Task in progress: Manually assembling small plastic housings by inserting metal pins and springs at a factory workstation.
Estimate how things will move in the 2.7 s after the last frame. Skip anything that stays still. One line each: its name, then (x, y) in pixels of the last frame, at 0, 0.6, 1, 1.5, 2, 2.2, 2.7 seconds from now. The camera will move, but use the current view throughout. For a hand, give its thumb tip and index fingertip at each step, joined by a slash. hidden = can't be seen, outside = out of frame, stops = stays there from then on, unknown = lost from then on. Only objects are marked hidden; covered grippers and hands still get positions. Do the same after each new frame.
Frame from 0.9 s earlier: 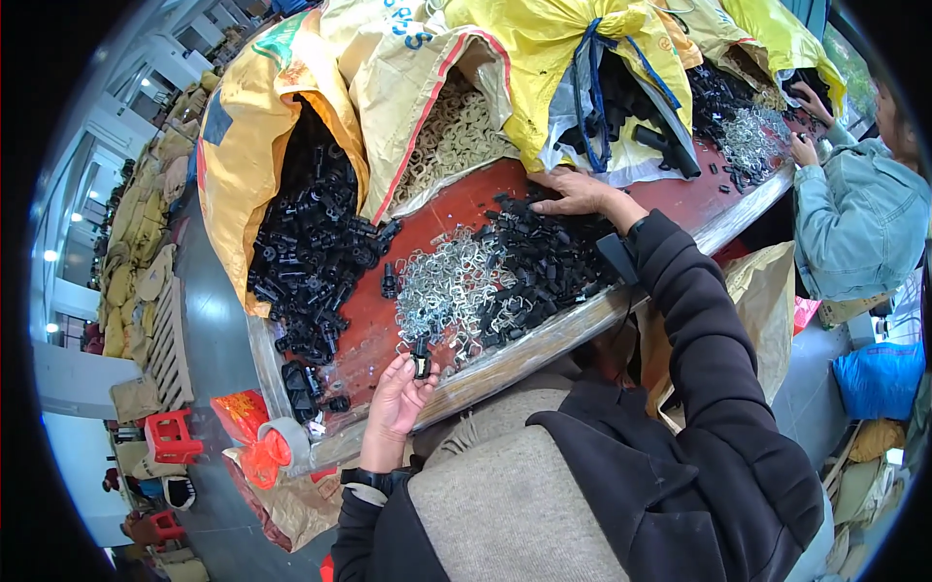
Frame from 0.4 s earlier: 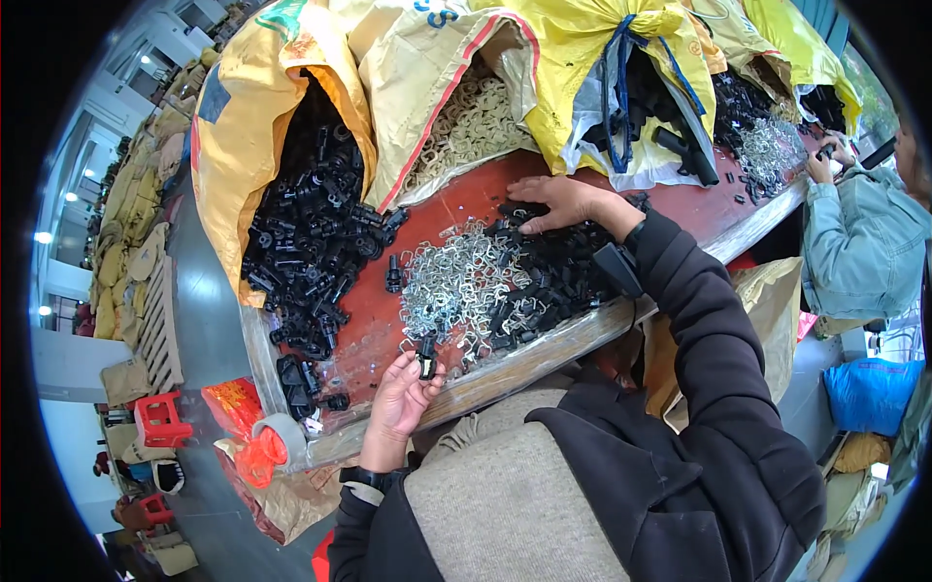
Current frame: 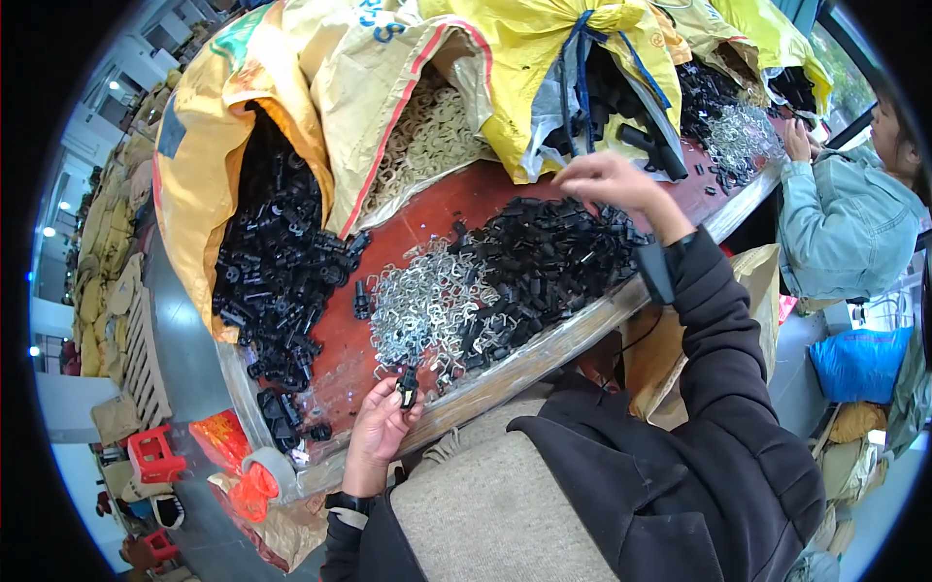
small black plastic insert with beige clip: (408, 387) (407, 361) (414, 347) (415, 330) (419, 332) (411, 327) (426, 338)
black tubular plastic housing: (648, 145) (636, 146) (617, 182) (448, 298) (457, 253) (462, 288) (436, 325)
left hand: (395, 395)/(404, 382) (390, 365)/(397, 349) (396, 353)/(405, 335) (397, 336)/(407, 324) (405, 339)/(412, 326) (399, 333)/(404, 323) (430, 338)/(431, 325)
right hand: (570, 191)/(562, 179) (630, 154)/(638, 140) (616, 191)/(617, 172) (474, 311)/(454, 267) (481, 235)/(450, 218) (483, 259)/(448, 255) (442, 294)/(424, 300)

